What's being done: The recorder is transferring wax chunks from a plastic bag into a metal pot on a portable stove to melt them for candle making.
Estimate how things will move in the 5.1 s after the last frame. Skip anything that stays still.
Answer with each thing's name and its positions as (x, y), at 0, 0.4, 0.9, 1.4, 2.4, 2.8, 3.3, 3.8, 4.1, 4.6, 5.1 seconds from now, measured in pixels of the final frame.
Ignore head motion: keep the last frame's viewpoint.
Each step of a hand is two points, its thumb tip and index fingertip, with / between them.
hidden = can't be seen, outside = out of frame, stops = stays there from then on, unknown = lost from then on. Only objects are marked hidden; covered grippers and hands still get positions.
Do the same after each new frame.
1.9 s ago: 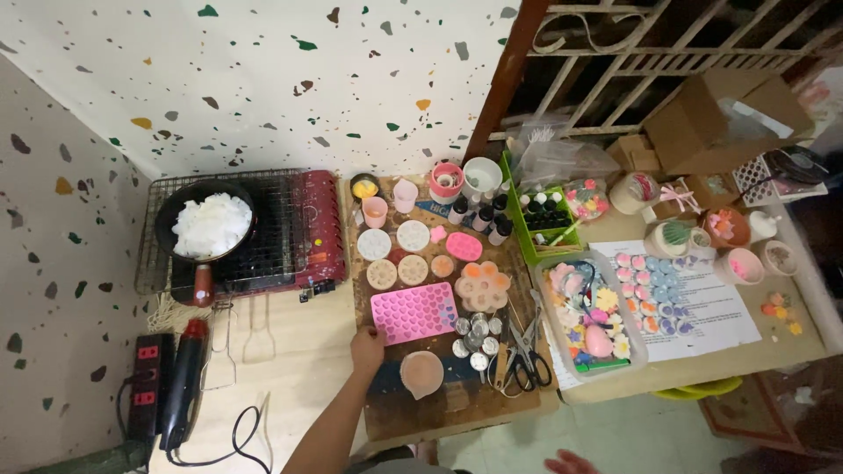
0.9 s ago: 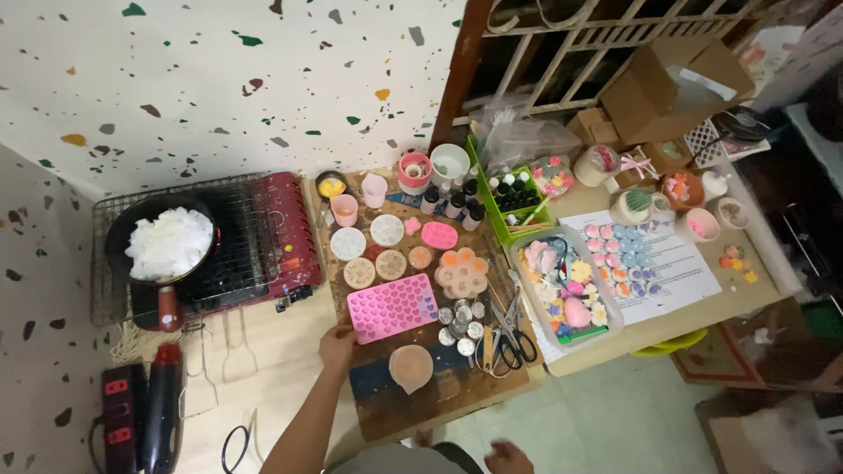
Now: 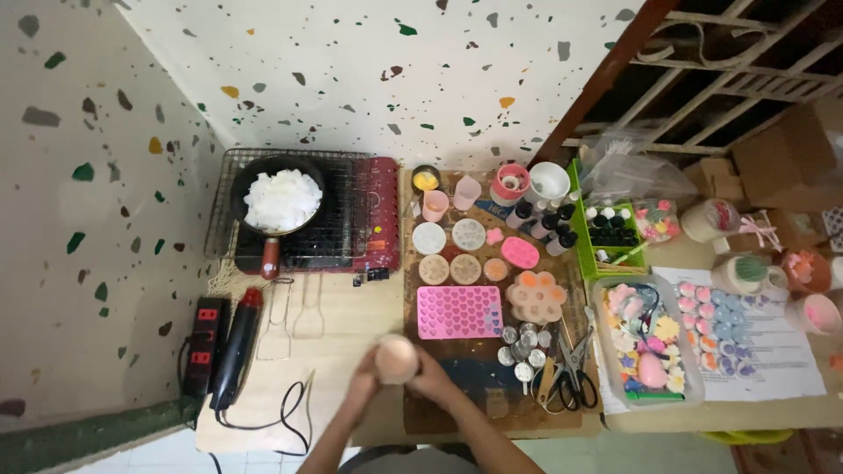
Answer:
plastic cup with peach wax: (395, 359) (342, 310) stops
round pink container: (511, 182) (511, 182) (511, 182) (511, 182) (511, 182) (511, 182) (507, 177) (402, 341) (363, 348) (351, 353) (351, 353)
white roll of adhesive dots: (510, 182) (510, 182) (510, 182) (510, 182) (510, 182) (510, 182) (509, 180) (408, 347) (372, 353) (369, 350) (371, 379)
left hand: (383, 379)/(385, 362) (326, 336)/(328, 319) (360, 392)/(361, 387) (368, 415)/(369, 408) (441, 350)/(462, 345) (394, 365)/(402, 352) unknown
right hand: (402, 376)/(399, 348) (396, 346)/(399, 327) (550, 383)/(563, 379) (532, 355)/(534, 338) (488, 358)/(483, 338) (522, 225)/(527, 224) (502, 191)/(515, 153) (408, 361)/(405, 327) (369, 371)/(374, 337) (375, 349)/(380, 341) (383, 375)/(384, 365)

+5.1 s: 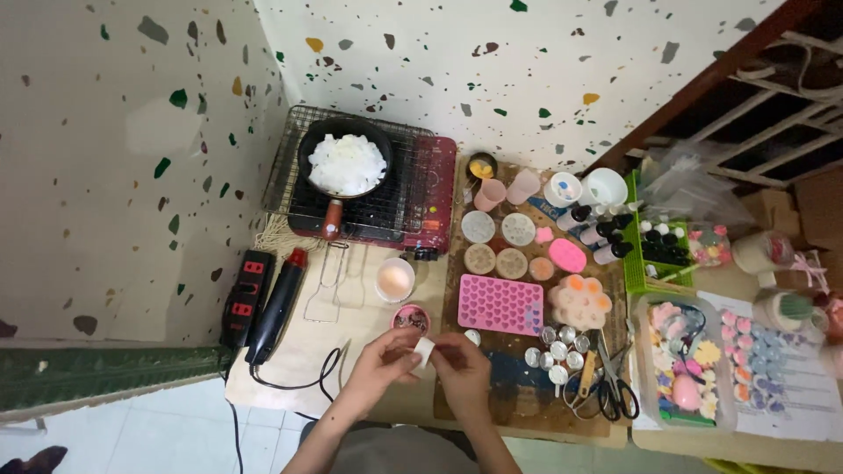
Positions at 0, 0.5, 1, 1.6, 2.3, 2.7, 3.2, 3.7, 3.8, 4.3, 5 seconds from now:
white roll of adhesive dots: (423, 352) (426, 359) (429, 421) (370, 381) (347, 394) (354, 385) (407, 326) (425, 327) (425, 329) (446, 383) (446, 390)
left hand: (416, 359)/(419, 330) (426, 382)/(423, 322) (422, 402)/(442, 393) (361, 365)/(368, 364) (334, 377)/(340, 382) (343, 370)/(351, 370) (392, 314)/(401, 313) (412, 316)/(417, 312) (412, 319)/(417, 314) (447, 356)/(450, 361) (454, 374)/(462, 365)
right hand: (433, 350)/(435, 341) (442, 366)/(443, 358) (443, 402)/(448, 396) (436, 350)/(440, 344) (398, 327)/(396, 320) (417, 321)/(421, 316) (408, 377)/(410, 368) (426, 378)/(426, 375) (439, 374)/(440, 367) (469, 361)/(469, 355) (479, 360)/(477, 353)

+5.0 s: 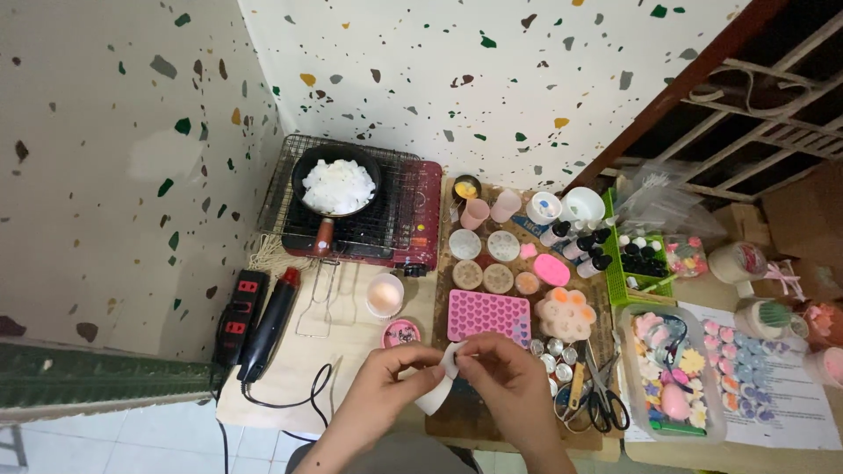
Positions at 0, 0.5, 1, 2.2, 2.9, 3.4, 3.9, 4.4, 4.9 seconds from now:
white roll of adhesive dots: (433, 392) (430, 398) (431, 395) (418, 396) (409, 401) (405, 403) (397, 401) (367, 395) (402, 398)
small metal wick tab: hidden hidden hidden hidden hidden (443, 370) (470, 360) hidden hidden
left hand: (440, 375)/(448, 367) (438, 380)/(443, 366) (435, 379)/(445, 362) (423, 374)/(434, 366) (417, 384)/(429, 372) (410, 385)/(426, 374) (404, 380)/(422, 373) (366, 353)/(380, 379) (420, 375)/(435, 349)
right hand: (464, 363)/(462, 357) (459, 366)/(463, 356) (456, 364)/(461, 354) (444, 358)/(448, 356) (443, 361)/(442, 362) (451, 364)/(441, 365) (477, 363)/(471, 367) (452, 373)/(455, 370) (460, 392)/(464, 388)

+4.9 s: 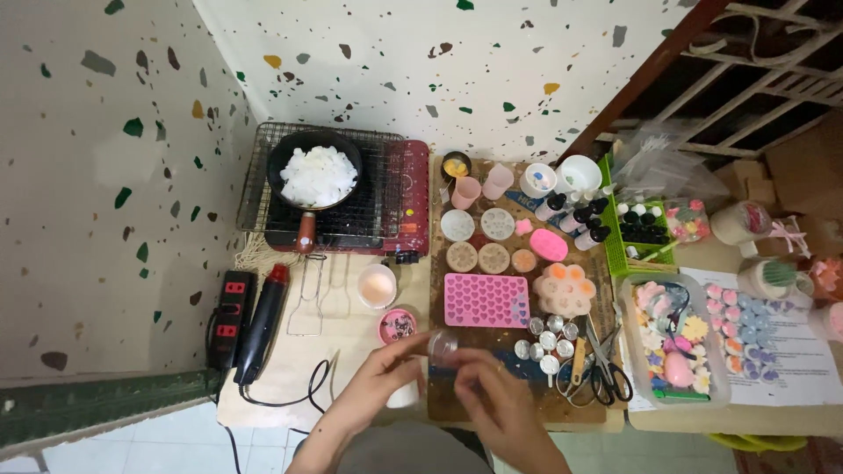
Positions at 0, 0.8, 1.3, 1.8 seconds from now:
white roll of adhesive dots: (402, 392) (405, 417) (406, 415) (406, 406)
small metal tealight cup: (443, 346) (425, 367) (424, 366) (430, 355)
left hand: (419, 368)/(433, 339) (422, 387)/(430, 360) (423, 387)/(431, 365) (422, 374)/(422, 372)
right hand: (460, 384)/(464, 379) (437, 378)/(444, 371) (435, 377)/(440, 367) (433, 367)/(441, 356)

